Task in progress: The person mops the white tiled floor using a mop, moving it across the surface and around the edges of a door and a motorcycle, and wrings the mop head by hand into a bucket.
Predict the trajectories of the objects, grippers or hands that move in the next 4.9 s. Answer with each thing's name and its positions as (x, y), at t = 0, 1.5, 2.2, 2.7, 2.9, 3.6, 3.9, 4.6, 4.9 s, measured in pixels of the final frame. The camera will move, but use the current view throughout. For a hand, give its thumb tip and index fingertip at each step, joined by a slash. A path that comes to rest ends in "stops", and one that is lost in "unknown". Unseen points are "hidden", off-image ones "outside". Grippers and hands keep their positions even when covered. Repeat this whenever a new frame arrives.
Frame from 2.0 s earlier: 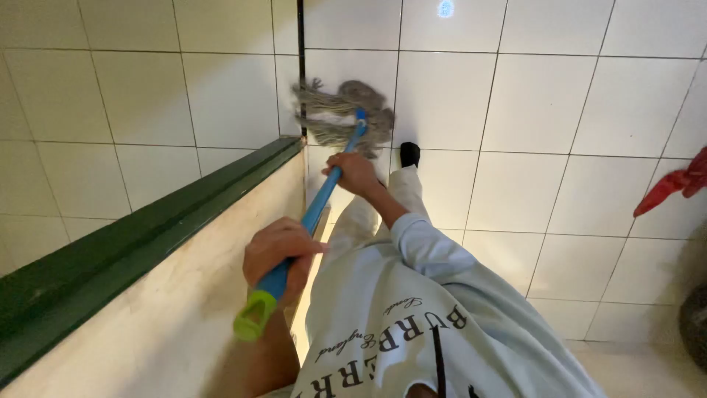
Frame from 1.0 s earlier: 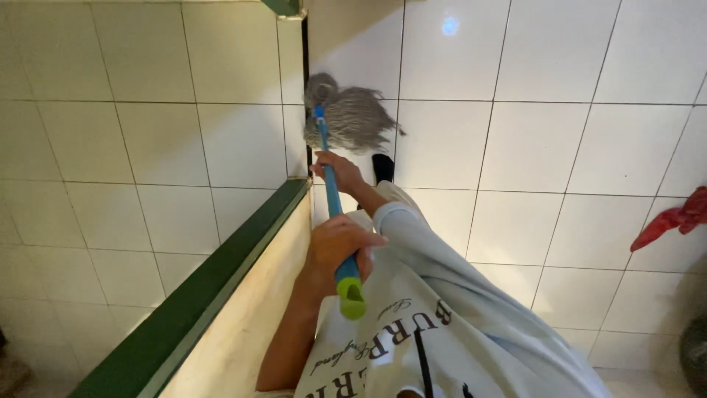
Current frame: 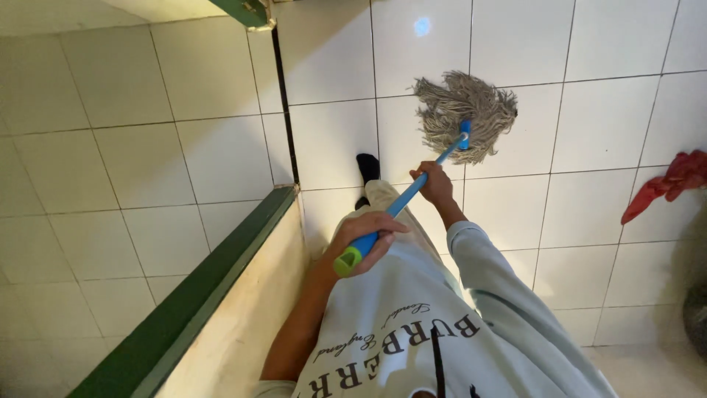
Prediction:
blue-handled string mop: (425, 177) (564, 236) (495, 246) (618, 197) (687, 180) outside outside (596, 348) (533, 381)
left hand: (386, 235)/(401, 229) (559, 307)/(585, 305) (588, 356)/(614, 338) (656, 280)/(679, 279) outside outside outside (688, 383)/outside outside
right hand: (413, 169)/(420, 170) (515, 219)/(524, 209) (436, 235)/(440, 228) (549, 181)/(551, 179) (603, 162)/(604, 163) (706, 199)/outside (675, 236)/(676, 244) (544, 302)/(547, 306) (507, 335)/(498, 337)

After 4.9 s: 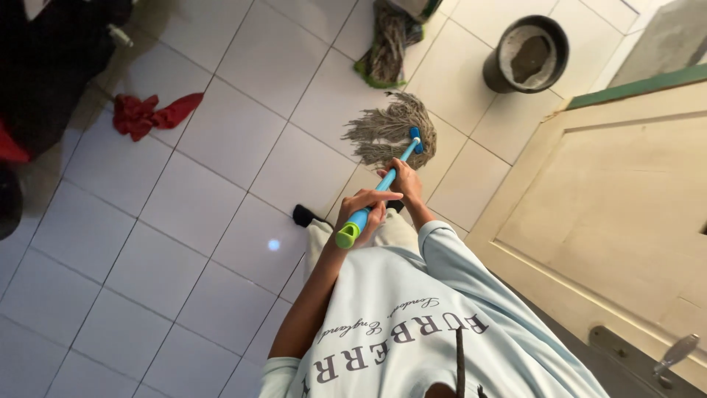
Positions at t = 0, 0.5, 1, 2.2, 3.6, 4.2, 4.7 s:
blue-handled string mop: (391, 175) (489, 115) (496, 85) outside outside outside outside
left hand: (379, 208)/(396, 198) (498, 195)/(522, 191) (531, 110)/(545, 104) outside outside (586, 3)/outside (584, 4)/(559, 4)
right hand: (380, 172)/(389, 171) (455, 103)/(461, 100) (447, 97)/(451, 96) (538, 21)/(549, 19) (558, 11)/(562, 5) outside outside

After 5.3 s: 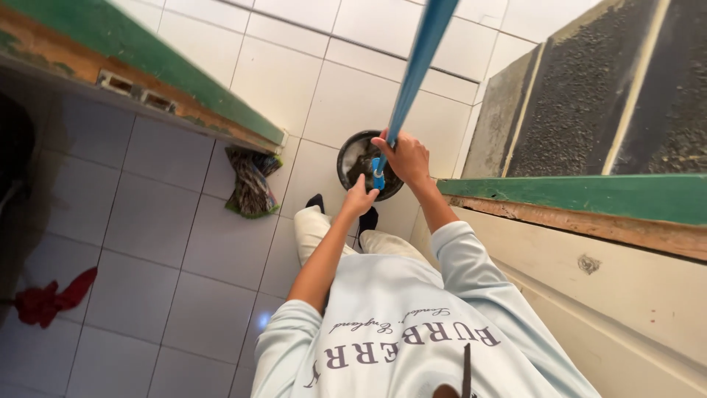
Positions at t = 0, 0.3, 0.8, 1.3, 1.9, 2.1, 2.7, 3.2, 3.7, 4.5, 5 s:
blue-handled string mop: (395, 127) (395, 114) (348, 134) (348, 192) (343, 233) (347, 236) (347, 246) (353, 256) (352, 233) (354, 236) (351, 258)
left hand: (379, 189)/(360, 170) (393, 158)/(388, 145) (379, 147)/(372, 137) (375, 149)/(380, 151) (373, 169)/(376, 170) (371, 180)/(377, 176) (392, 198)/(372, 187) (397, 203)/(377, 190) (392, 178)/(382, 153) (398, 177)/(377, 155) (392, 202)/(380, 174)
right hand: (374, 139)/(386, 142) (374, 119)/(394, 118) (370, 164)/(373, 149) (366, 180)/(367, 164) (400, 180)/(376, 187) (400, 164)/(368, 156) (373, 168)/(372, 162) (380, 177)/(386, 158) (393, 145)/(392, 154) (395, 136)/(391, 134) (389, 163)/(388, 160)

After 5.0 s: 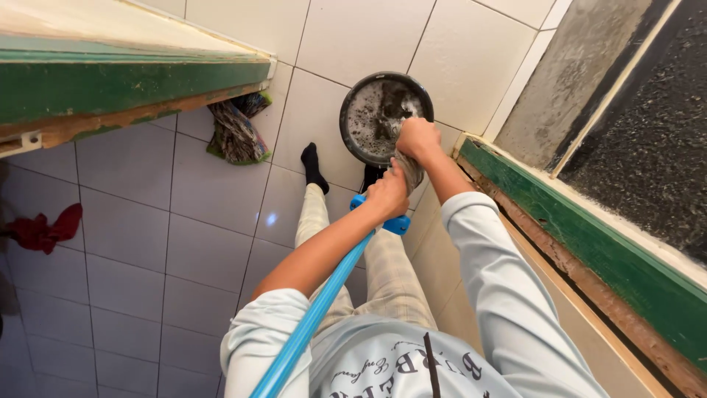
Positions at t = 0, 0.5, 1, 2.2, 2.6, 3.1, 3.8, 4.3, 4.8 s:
blue-handled string mop: (347, 263) (343, 254) (351, 283) (359, 255) (350, 248) (318, 272) outside outside outside
left hand: (403, 197)/(392, 156) (400, 185)/(390, 133) (423, 199)/(422, 159) (412, 182)/(389, 134) (392, 166)/(355, 130) (316, 165)/(281, 153) outside outside outside
right hand: (406, 139)/(405, 131) (424, 114)/(431, 103) (493, 129)/(471, 95) (403, 122)/(403, 107) (429, 125)/(421, 117) (303, 270)/(278, 266) (174, 329)/(159, 333) outside outside

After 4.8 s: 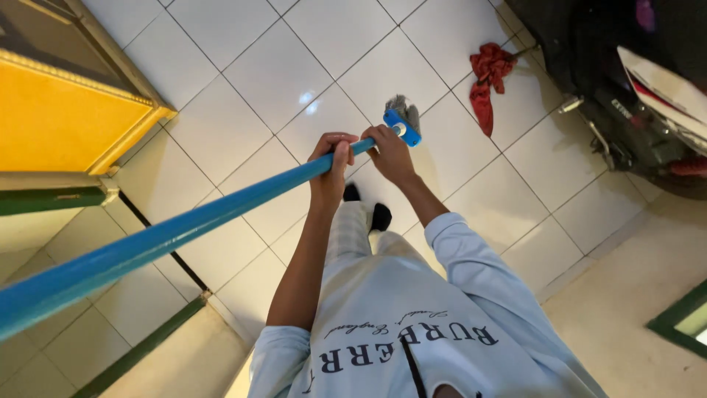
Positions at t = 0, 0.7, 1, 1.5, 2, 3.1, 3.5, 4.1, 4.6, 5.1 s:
blue-handled string mop: (326, 164) (350, 59) (446, 21) (390, 1) outside (374, 100) (472, 60) (394, 87) outside (415, 34)
left hand: (344, 145)/(352, 144) (330, 31)/(337, 25) (445, 18)/outside outside outside (424, 71)/(428, 53) (481, 62)/(490, 51) (439, 48)/(448, 24) outside (361, 66)/(358, 64)
right hand: (366, 149)/(366, 140) (338, 87)/(348, 90) (432, 57)/(438, 51) (366, 66)/(367, 62) (400, 29)/(404, 24) (353, 138)/(358, 132) (451, 84)/(456, 78) (371, 126)/(370, 124) (405, 18)/(413, 15) (406, 42)/(415, 41)

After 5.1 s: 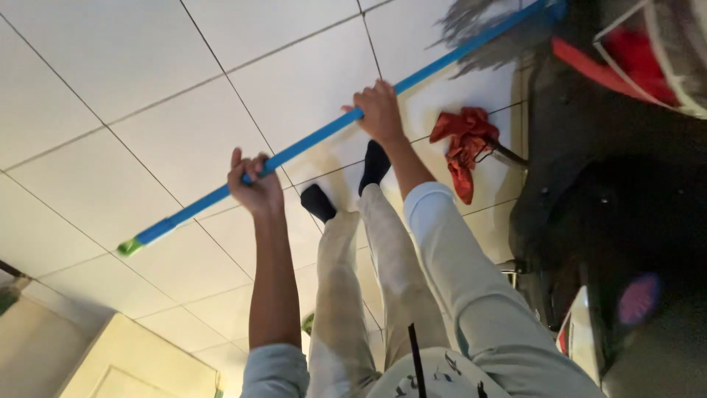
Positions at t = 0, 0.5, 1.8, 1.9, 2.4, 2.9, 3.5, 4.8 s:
blue-handled string mop: (359, 112) (387, 122) (365, 230) (351, 256) outside outside outside outside
left hand: (238, 164)/(236, 148) (286, 146)/(291, 138) (271, 322)/(279, 310) outside/(263, 388) unknown
right hand: (345, 106)/(362, 107) (380, 114)/(397, 118) (350, 198)/(370, 203) (321, 226)/(344, 227) outside/(179, 395) (373, 311)/(389, 303) (314, 302)/(335, 291) (359, 301)/(377, 296)

